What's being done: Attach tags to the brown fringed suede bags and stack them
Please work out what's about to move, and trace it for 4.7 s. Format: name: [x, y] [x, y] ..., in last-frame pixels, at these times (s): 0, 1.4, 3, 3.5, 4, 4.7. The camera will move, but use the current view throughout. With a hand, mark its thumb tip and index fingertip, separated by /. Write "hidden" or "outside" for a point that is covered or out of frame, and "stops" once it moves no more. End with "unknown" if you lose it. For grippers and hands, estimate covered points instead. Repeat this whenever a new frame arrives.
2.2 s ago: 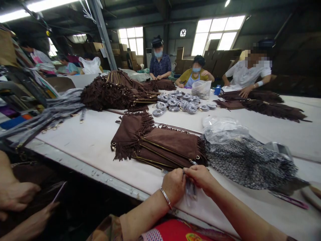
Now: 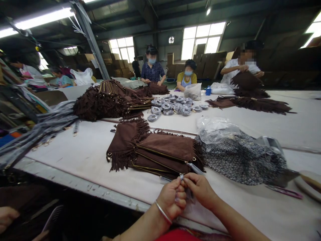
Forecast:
brown fringed suede bags: [125, 142] [125, 142] [125, 141] [125, 139] [174, 144] [175, 140]
small clear plastic wrapper: [186, 186] [180, 182] hidden hidden hidden hidden
left hand: [180, 178]/[182, 183] [181, 179]/[180, 186] [115, 138]/[113, 139] [123, 129]/[123, 130] [162, 145]/[168, 142] [199, 170]/[200, 173]
right hand: [184, 179]/[184, 186] [179, 176]/[177, 178] unknown

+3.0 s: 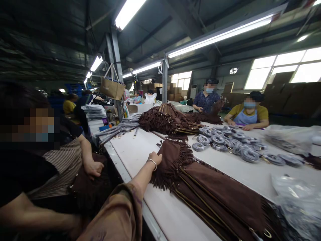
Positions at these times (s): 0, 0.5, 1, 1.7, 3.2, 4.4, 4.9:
brown fringed suede bags: [171, 159] [172, 157] [233, 195] [237, 193] stops
left hand: [164, 153]/[162, 152] [173, 148]/[173, 148] [212, 186]/[222, 186] outside outside unknown

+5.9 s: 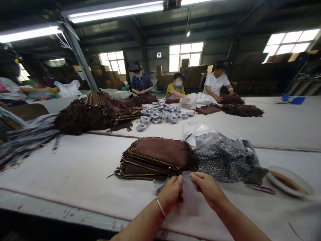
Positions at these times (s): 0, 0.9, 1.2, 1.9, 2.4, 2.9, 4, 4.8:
small clear plastic wrapper: [188, 189] [192, 205] [190, 202] [181, 186] [179, 184] [180, 184] [183, 186] [183, 181]
left hand: [184, 177]/[185, 182] [186, 173]/[180, 180] [186, 174]/[180, 182] [178, 177]/[178, 181] [178, 168]/[179, 175] [176, 169]/[179, 174] [179, 171]/[180, 179] [185, 172]/[182, 180]
right hand: [190, 175]/[191, 181] [191, 191]/[189, 194] [188, 188]/[187, 191] [181, 169]/[181, 178] [181, 173]/[180, 177] [178, 168]/[177, 171] [181, 175]/[179, 177] [263, 159]/[260, 163]

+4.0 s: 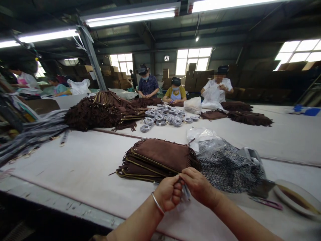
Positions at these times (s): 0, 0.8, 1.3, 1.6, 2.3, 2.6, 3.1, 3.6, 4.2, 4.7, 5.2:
small clear plastic wrapper: [185, 191] [183, 185] [183, 184] [183, 187] [181, 188] [181, 190] [179, 191] [179, 187] [178, 187] [182, 188] [183, 187]
left hand: [181, 175]/[181, 183] [187, 176]/[183, 185] [186, 176]/[183, 185] [182, 177]/[182, 187] [176, 183]/[177, 186] [175, 184]/[177, 185] [177, 180]/[178, 187] [176, 182]/[178, 187] [176, 181]/[177, 189] [170, 182]/[170, 185] [172, 173]/[170, 178]
right hand: [183, 180]/[180, 181] [271, 170]/[268, 175] [272, 183]/[271, 188] unknown

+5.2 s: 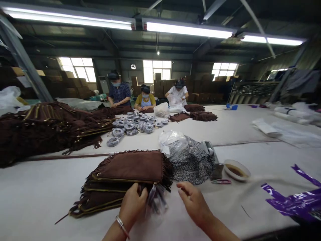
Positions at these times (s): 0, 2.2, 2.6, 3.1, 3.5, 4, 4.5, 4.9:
small clear plastic wrapper: hidden [158, 196] [157, 212] outside outside outside [150, 238] [143, 236]
left hand: [145, 188]/[142, 195] [150, 188]/[153, 198] [157, 202]/[156, 202] [148, 200]/[153, 204] [150, 203]/[156, 205] [152, 202]/[157, 204] [144, 218]/[146, 226] [142, 211]/[139, 219]
right hand: [179, 190]/[175, 187] [160, 196]/[165, 199] [159, 198]/[160, 206] [161, 232]/[164, 239] [157, 233]/outside [156, 228]/[162, 236] [151, 223]/[151, 226] [150, 225]/[152, 236]

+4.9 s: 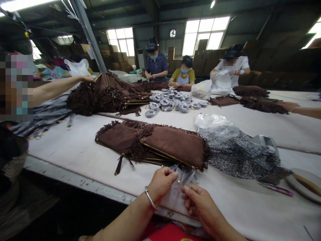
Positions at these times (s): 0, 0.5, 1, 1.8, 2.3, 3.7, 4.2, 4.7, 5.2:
small clear plastic wrapper: [178, 191] [180, 186] [185, 184] [174, 180] [177, 178] [178, 174] [181, 173] [179, 171] [177, 175]
left hand: [179, 174]/[175, 179] [179, 167]/[179, 172] [187, 168]/[189, 172] [179, 168]/[180, 173] [176, 172]/[179, 175] [182, 170]/[179, 178] [187, 170]/[181, 178] [181, 170]/[180, 177] [176, 174]/[178, 179]
right hand: [184, 187]/[184, 195] [182, 182]/[183, 195] [190, 184]/[186, 189] [183, 175]/[178, 171] [178, 168]/[177, 170] [302, 165]/[299, 159] unknown

